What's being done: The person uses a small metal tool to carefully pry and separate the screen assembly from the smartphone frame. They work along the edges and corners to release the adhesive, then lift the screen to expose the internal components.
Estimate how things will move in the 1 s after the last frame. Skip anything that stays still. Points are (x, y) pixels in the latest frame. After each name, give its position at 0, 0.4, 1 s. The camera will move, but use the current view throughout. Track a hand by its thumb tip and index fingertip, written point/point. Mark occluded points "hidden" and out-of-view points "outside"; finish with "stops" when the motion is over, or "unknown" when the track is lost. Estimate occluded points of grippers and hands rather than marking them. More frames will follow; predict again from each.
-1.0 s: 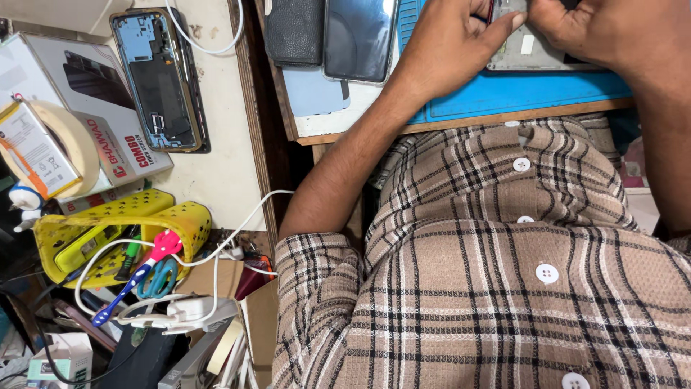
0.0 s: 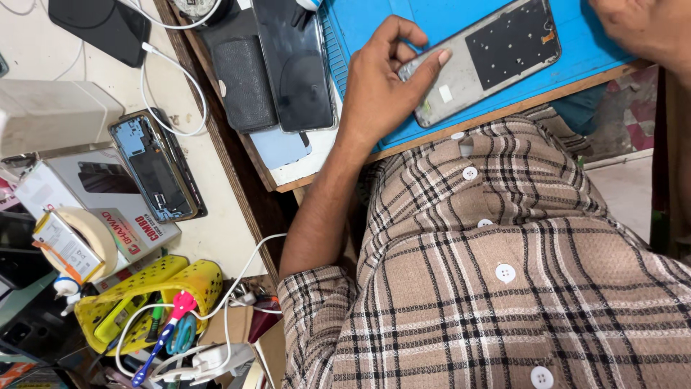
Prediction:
grey and black smartphone screen assembly: (478, 62) (495, 80) (493, 86)
left hand: (437, 55)/(422, 45) (447, 84)/(457, 31) (459, 91)/(486, 43)

